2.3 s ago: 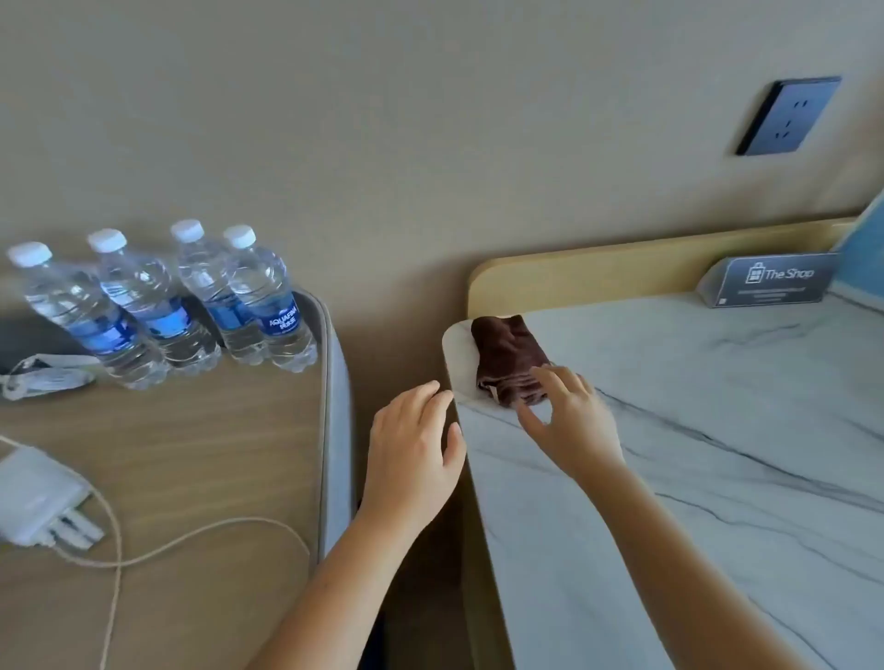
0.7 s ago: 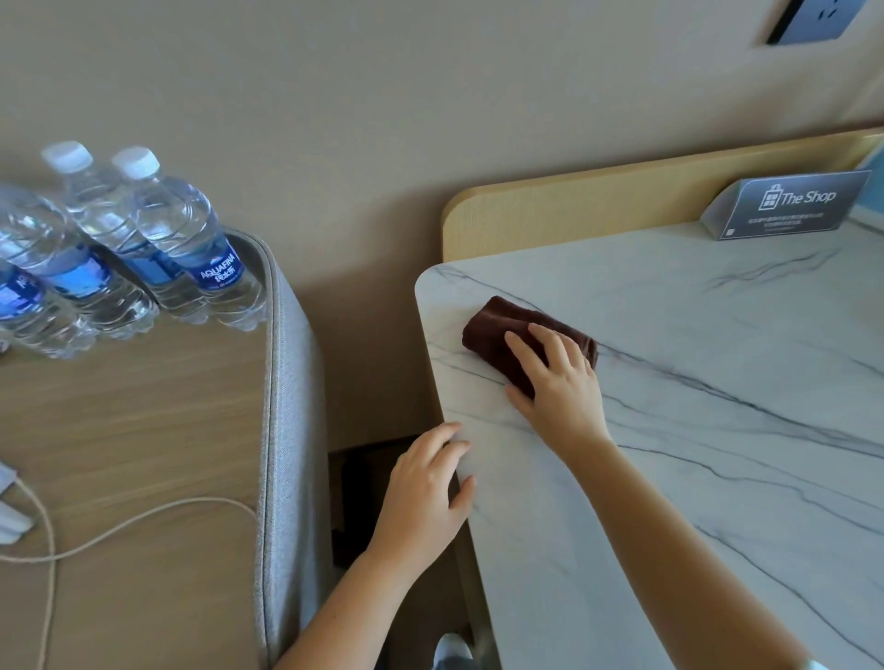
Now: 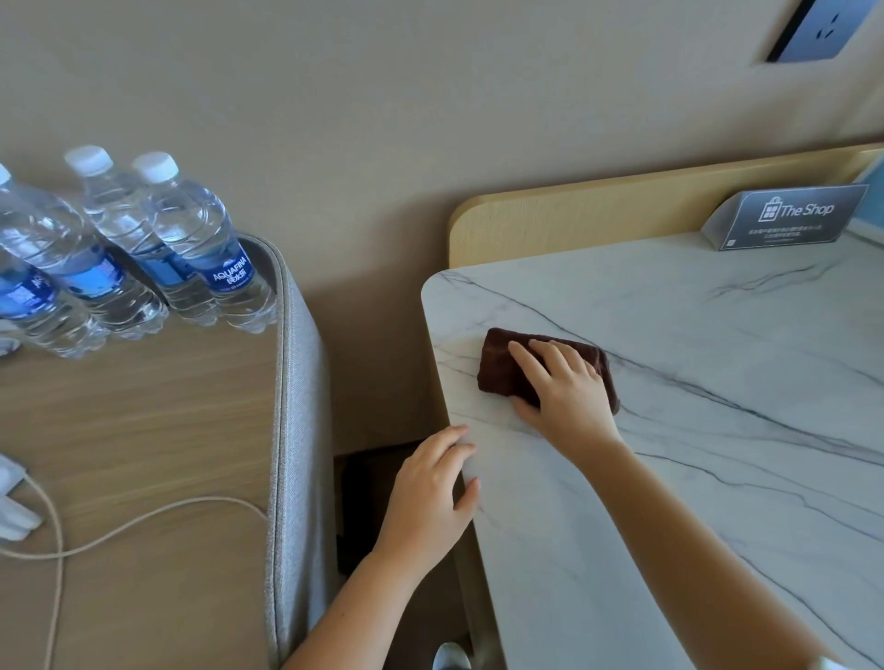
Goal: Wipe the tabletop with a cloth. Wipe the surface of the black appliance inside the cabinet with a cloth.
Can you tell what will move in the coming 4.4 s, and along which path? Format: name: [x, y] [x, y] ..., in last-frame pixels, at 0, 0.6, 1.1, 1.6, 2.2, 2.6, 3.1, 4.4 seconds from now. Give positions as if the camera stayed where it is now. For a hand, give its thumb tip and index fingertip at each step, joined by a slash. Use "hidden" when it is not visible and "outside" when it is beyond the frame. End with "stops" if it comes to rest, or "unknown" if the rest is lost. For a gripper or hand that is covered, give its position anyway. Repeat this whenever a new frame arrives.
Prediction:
dark brown cloth: [544, 370] [563, 414] outside hidden hidden hidden hidden outside
left hand: [482, 473]/[480, 439] [477, 494]/[478, 458] outside outside unknown
right hand: [522, 401]/[522, 352] [561, 384]/[580, 360] outside unknown

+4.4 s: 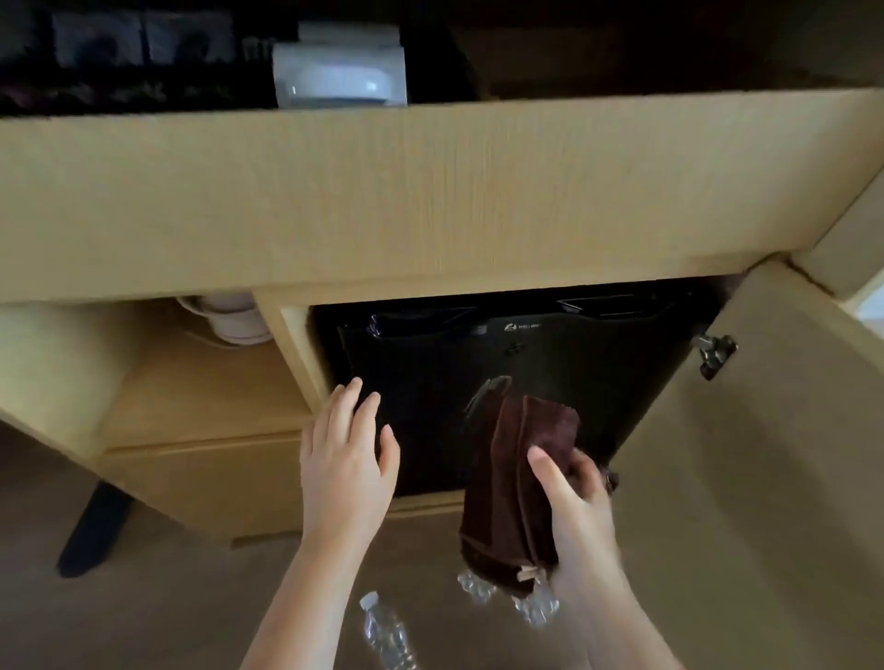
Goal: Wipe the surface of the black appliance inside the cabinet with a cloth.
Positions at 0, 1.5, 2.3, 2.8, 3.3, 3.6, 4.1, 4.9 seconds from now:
dark brown cloth: [517, 486] [499, 390] [507, 384] [518, 363] [516, 383] [519, 403] [500, 444] [511, 445]
left hand: [380, 436]/[373, 404] [410, 410]/[396, 361] [408, 409]/[398, 362] [408, 409]/[398, 361] [407, 412]/[398, 363] [414, 427]/[409, 384] [420, 437]/[413, 397] [410, 448]/[413, 409]
right hand: [529, 449]/[544, 437] [494, 405]/[492, 383] [492, 388]/[488, 375] [507, 373]/[504, 354] [517, 397]/[506, 374] [506, 408]/[505, 396] [501, 451]/[485, 434] [501, 451]/[521, 433]

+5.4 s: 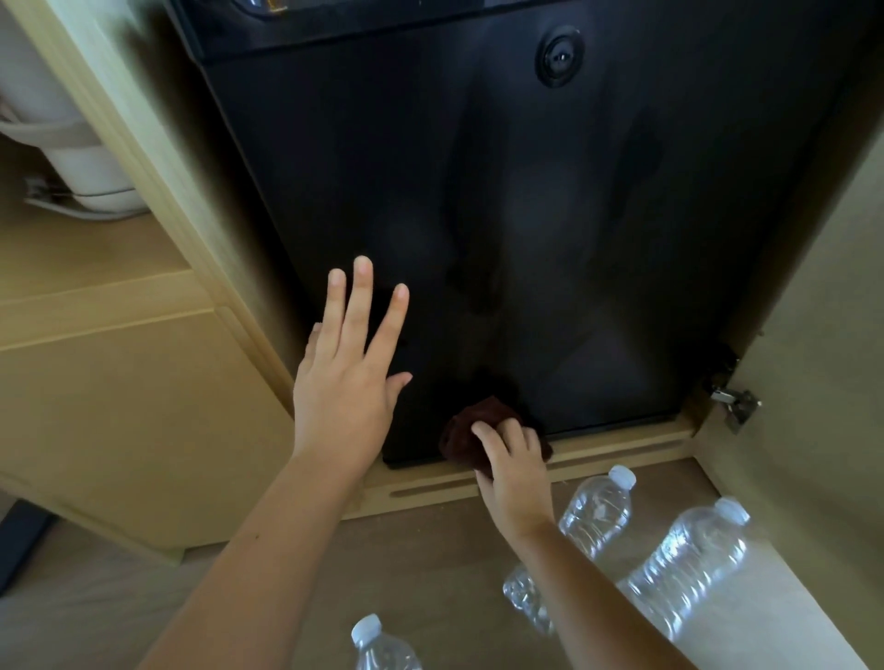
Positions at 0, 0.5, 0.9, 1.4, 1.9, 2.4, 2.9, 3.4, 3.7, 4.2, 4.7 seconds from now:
dark brown cloth: [490, 434] [565, 428] [602, 356] [583, 333] [560, 359] [495, 432] [534, 428] [581, 424] [512, 435] [549, 442] [440, 457]
left hand: [405, 378]/[392, 286] [420, 400]/[405, 315] [433, 386]/[398, 305] [434, 385]/[393, 310] [426, 411]/[392, 341] [424, 445]/[393, 379] [426, 448]/[397, 382] [389, 405]/[332, 367] [378, 394]/[345, 374] [377, 403]/[347, 381] [337, 477]/[315, 444]
right hand: [478, 476]/[474, 427] [551, 404]/[588, 364] [587, 326]/[656, 311] [581, 340]/[600, 298] [532, 362]/[586, 321] [473, 445]/[508, 414] [509, 436]/[548, 409] [556, 424]/[601, 400] [478, 444]/[543, 419] [522, 443]/[582, 423] [422, 449]/[477, 445]

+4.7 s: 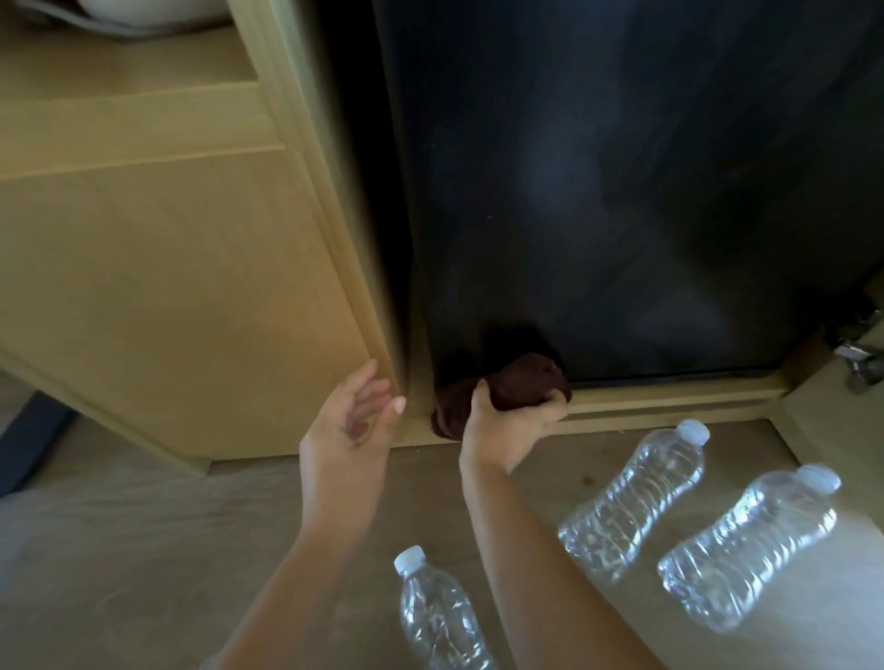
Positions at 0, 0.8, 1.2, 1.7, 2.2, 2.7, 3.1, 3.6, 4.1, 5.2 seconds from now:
dark brown cloth: [503, 391] [563, 403] [409, 442] [505, 451] [408, 454] [521, 403] [527, 427] outside [497, 206] [536, 49]
left hand: [401, 398]/[380, 357] [386, 392]/[374, 363] [319, 410]/[302, 380] [352, 406]/[337, 375] [297, 428]/[282, 395] [380, 396]/[367, 365] [395, 345]/[378, 308] [444, 207]/[393, 148] [368, 238]/[328, 172] [352, 221]/[307, 151]
right hand: [483, 379]/[546, 382] [555, 387]/[611, 379] [404, 428]/[440, 388] [489, 438]/[521, 393] [403, 435]/[430, 393] [509, 389]/[543, 338] [514, 410]/[534, 353] [808, 27]/outside [515, 269]/[477, 171] [517, 81]/outside

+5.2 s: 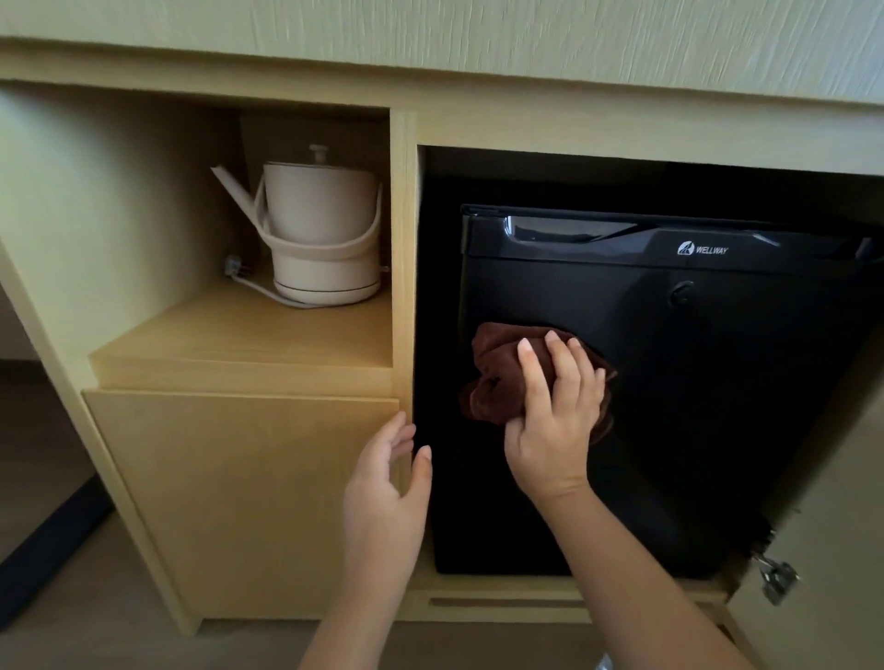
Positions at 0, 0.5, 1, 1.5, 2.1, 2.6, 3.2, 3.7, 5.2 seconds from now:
dark brown cloth: [532, 378] [542, 327] [514, 433] [512, 461] [670, 419] [804, 369] [800, 337] [665, 424] [484, 565]
left hand: [427, 447]/[406, 404] [431, 451]/[411, 405] [423, 474]/[407, 433] [417, 463]/[404, 424] [507, 445]/[466, 387] [517, 437]/[458, 380] [521, 437]/[463, 380] [512, 440]/[459, 382] [431, 610]/[410, 543]
right hand: [522, 388]/[527, 339] [511, 324]/[536, 270] [490, 439]/[453, 414] [500, 483]/[453, 463] [659, 436]/[631, 399] [800, 385]/[844, 324] [793, 331]/[857, 285] [652, 428]/[631, 389] [466, 592]/[439, 563]

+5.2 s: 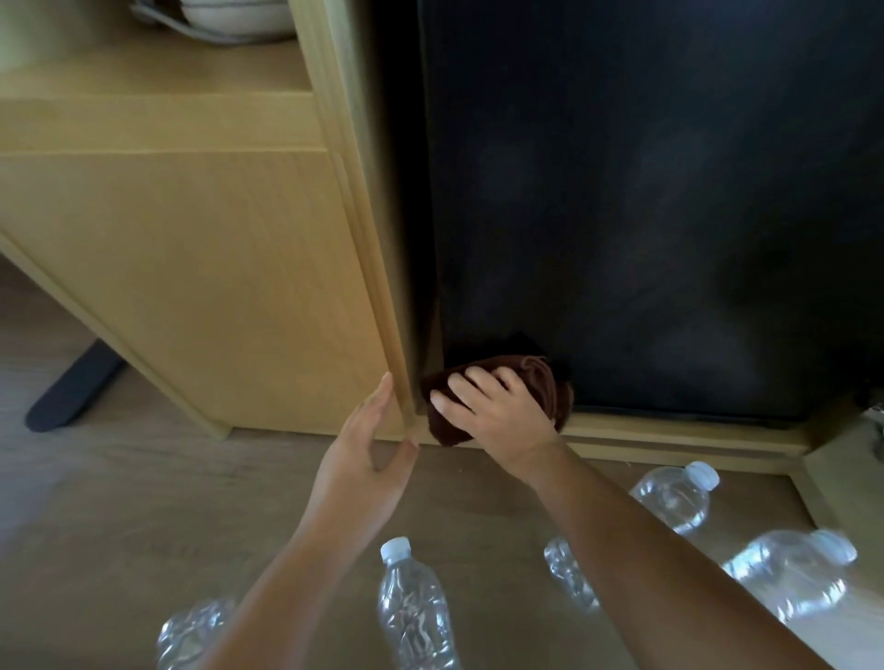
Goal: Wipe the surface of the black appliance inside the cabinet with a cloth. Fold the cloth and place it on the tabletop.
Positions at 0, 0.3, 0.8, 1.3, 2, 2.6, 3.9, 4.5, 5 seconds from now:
dark brown cloth: [497, 397] [547, 400] [741, 415] [694, 407] [780, 150] [629, 373] hidden hidden hidden
left hand: [417, 434]/[394, 365] [452, 407]/[423, 345] [502, 387]/[428, 312] [493, 386]/[433, 310] [508, 268]/[417, 186] [521, 342]/[474, 258] unknown
right hand: [476, 421]/[443, 392] [530, 425]/[496, 400] [726, 425]/[679, 401] [665, 413]/[635, 405] [735, 162]/[743, 76] [621, 399]/[601, 321] unknown

